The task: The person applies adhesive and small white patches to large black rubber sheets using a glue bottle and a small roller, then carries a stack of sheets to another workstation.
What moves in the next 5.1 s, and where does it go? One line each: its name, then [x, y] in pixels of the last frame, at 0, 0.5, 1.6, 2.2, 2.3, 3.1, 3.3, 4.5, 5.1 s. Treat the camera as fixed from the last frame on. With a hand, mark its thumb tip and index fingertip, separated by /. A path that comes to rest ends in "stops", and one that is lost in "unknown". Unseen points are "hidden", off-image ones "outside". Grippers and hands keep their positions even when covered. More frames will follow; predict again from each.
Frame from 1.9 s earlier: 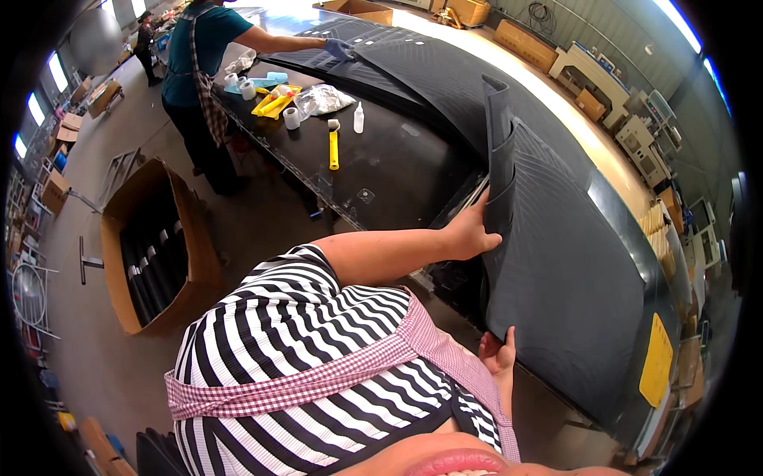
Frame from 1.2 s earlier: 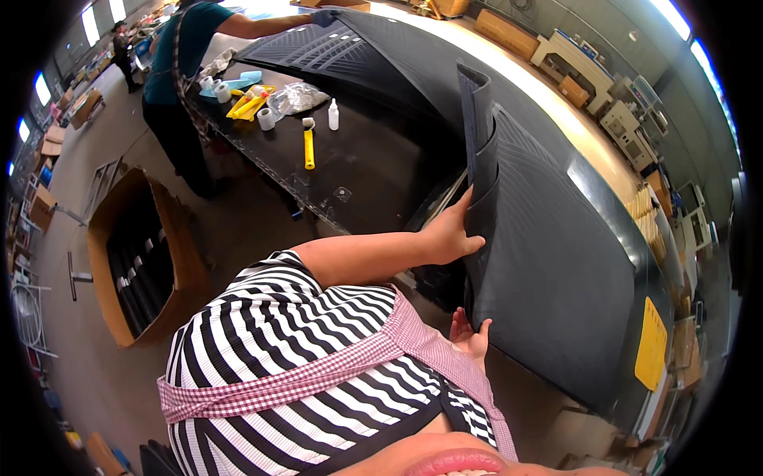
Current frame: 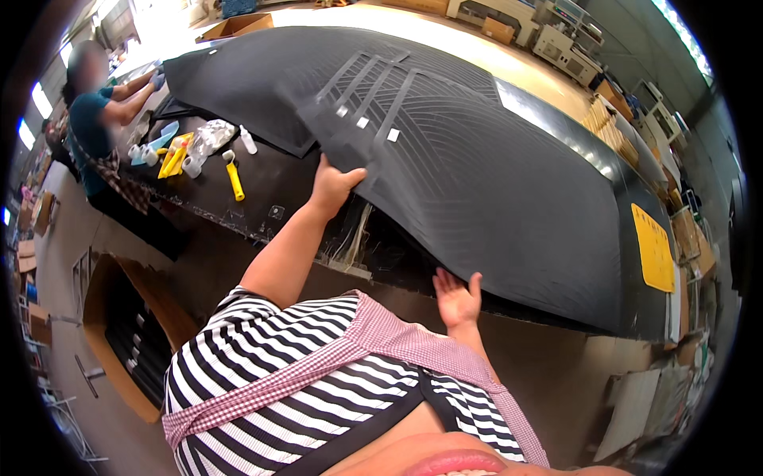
stack of black rubber mats with white labels: [489, 190] [465, 173] [487, 109] [400, 87] [406, 85] [365, 67] stops
left hand: [360, 171]/[348, 146] [343, 218]/[343, 214] [429, 44]/[423, 35] [314, 97]/[314, 102] [314, 97]/[315, 103] [430, 229]/[434, 223] [439, 265]/[442, 261] [265, 393]/[252, 383] [226, 383]/[217, 380]
right hand: [484, 272]/[458, 264] [555, 295]/[534, 290] [523, 227]/[514, 219] [475, 122]/[469, 126] [477, 122]/[471, 126] [460, 219]/[456, 213] [434, 226]/[430, 226] [217, 378]/[219, 374] [182, 383]/[183, 375]

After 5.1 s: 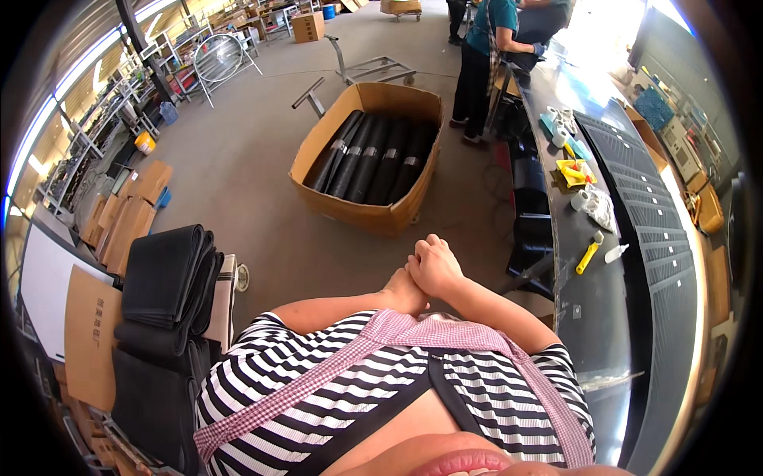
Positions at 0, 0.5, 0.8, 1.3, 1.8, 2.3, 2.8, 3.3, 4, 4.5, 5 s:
left hand: [424, 308]/[419, 294] [460, 252]/[457, 243] [470, 245]/[468, 234] [469, 227]/[469, 198] [480, 222]/[480, 207] [487, 221]/[491, 201] [484, 225]/[488, 205] [493, 225]/[494, 203] [462, 242]/[454, 235] [459, 249]/[455, 240] [462, 257]/[457, 244]
right hand: [412, 259]/[418, 256] [451, 221]/[453, 219] [466, 213]/[469, 211] [504, 183]/[503, 181] [498, 196]/[497, 188] [510, 200]/[509, 192] [512, 205]/[510, 196] [506, 207]/[501, 198] [468, 200]/[468, 202] [465, 209]/[464, 212] [466, 209]/[465, 211]

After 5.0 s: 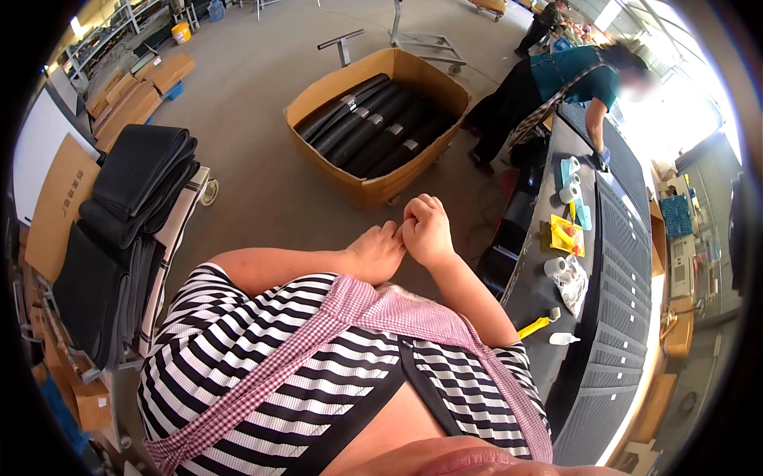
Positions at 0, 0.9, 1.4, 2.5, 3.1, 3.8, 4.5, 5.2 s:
left hand: [390, 268]/[392, 252] [378, 278]/[375, 256] [343, 267]/[342, 249] [219, 215]/[219, 194] [214, 167]/[211, 161] [158, 188]/[157, 193] [130, 213]/[126, 234] [129, 217]/[124, 241]
right hand: [411, 222]/[408, 223] [395, 224]/[391, 225] [340, 226]/[336, 227] [200, 178]/[199, 178] [195, 140]/[194, 142] [198, 139]/[199, 141] [202, 132]/[204, 135] [181, 138]/[194, 147]

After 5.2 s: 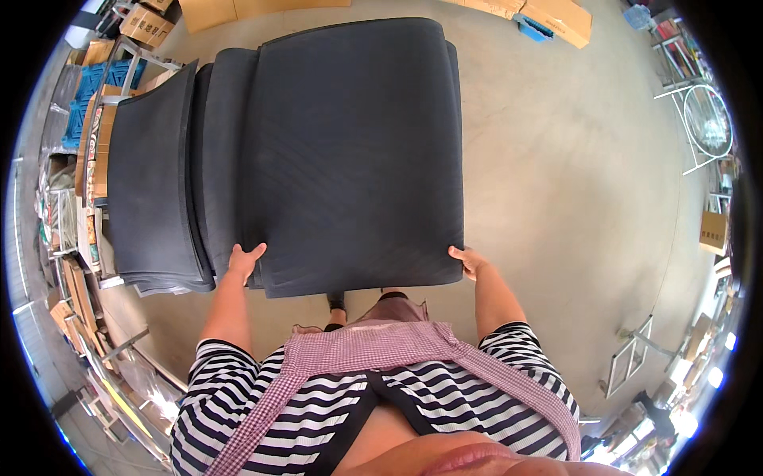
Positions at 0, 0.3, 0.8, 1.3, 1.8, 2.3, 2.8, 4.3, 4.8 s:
stack of unlabeled black rubber mats: [355, 155] [358, 167] [352, 168] [350, 157] [354, 155] [356, 180] [357, 193] outside outside
left hand: [265, 244]/[237, 245] [230, 259]/[249, 268] [267, 239]/[297, 217] [228, 214]/[268, 212] [229, 176]/[265, 180] [263, 213]/[266, 205] [245, 256]/[241, 237] outside outside
right hand: [447, 248]/[446, 247] [466, 235]/[457, 240] [511, 186]/[492, 192] [475, 202]/[460, 212] [457, 161]/[454, 173] [460, 189]/[457, 200] [476, 248]/[480, 241] outside outside

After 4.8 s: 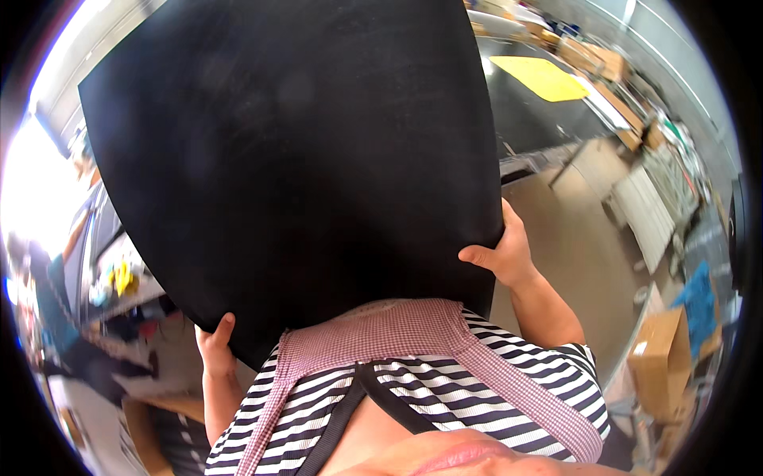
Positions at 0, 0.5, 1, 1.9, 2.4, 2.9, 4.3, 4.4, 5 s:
stack of unlabeled black rubber mats: [304, 161] [504, 60] [507, 83] [525, 101] [515, 91] [451, 66] [349, 140] [352, 143] [339, 144]
left hand: [231, 317]/[221, 291] [421, 127]/[404, 113] [475, 111]/[457, 102] [524, 126]/[502, 127] [528, 97]/[515, 95] [422, 45]/[411, 44] [234, 235]/[227, 247] [235, 238]/[226, 253] [246, 199]/[216, 212]
right hand: [460, 252]/[473, 200] [616, 126]/[617, 111] [565, 91]/[568, 82] [556, 149]/[548, 161] [589, 136]/[578, 140] [513, 121]/[503, 124] [508, 134]/[506, 142] [509, 139]/[506, 147] [452, 174]/[449, 187]

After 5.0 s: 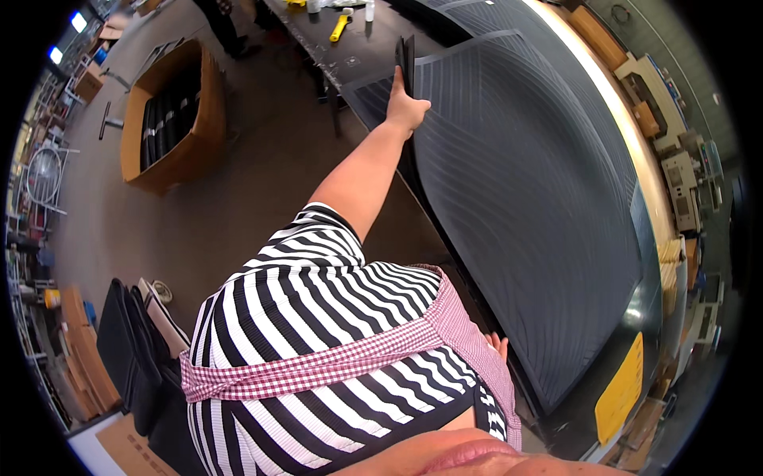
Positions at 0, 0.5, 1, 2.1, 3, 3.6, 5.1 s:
stack of unlabeled black rubber mats: [525, 202] [560, 221] [529, 205] [544, 217] [543, 229] [546, 226] [555, 251]
left hand: [422, 101]/[394, 69] [437, 61]/[438, 61] [382, 103]/[375, 109] [394, 122]/[381, 121] [402, 125]/[364, 119] [414, 112]/[393, 117] [426, 161]/[412, 156]
right hand: [510, 341]/[496, 339] [526, 336]/[491, 327] [552, 374]/[539, 365] [544, 382]/[539, 375] [532, 384]/[517, 388] [525, 379]/[510, 375] [554, 406]/[548, 400]

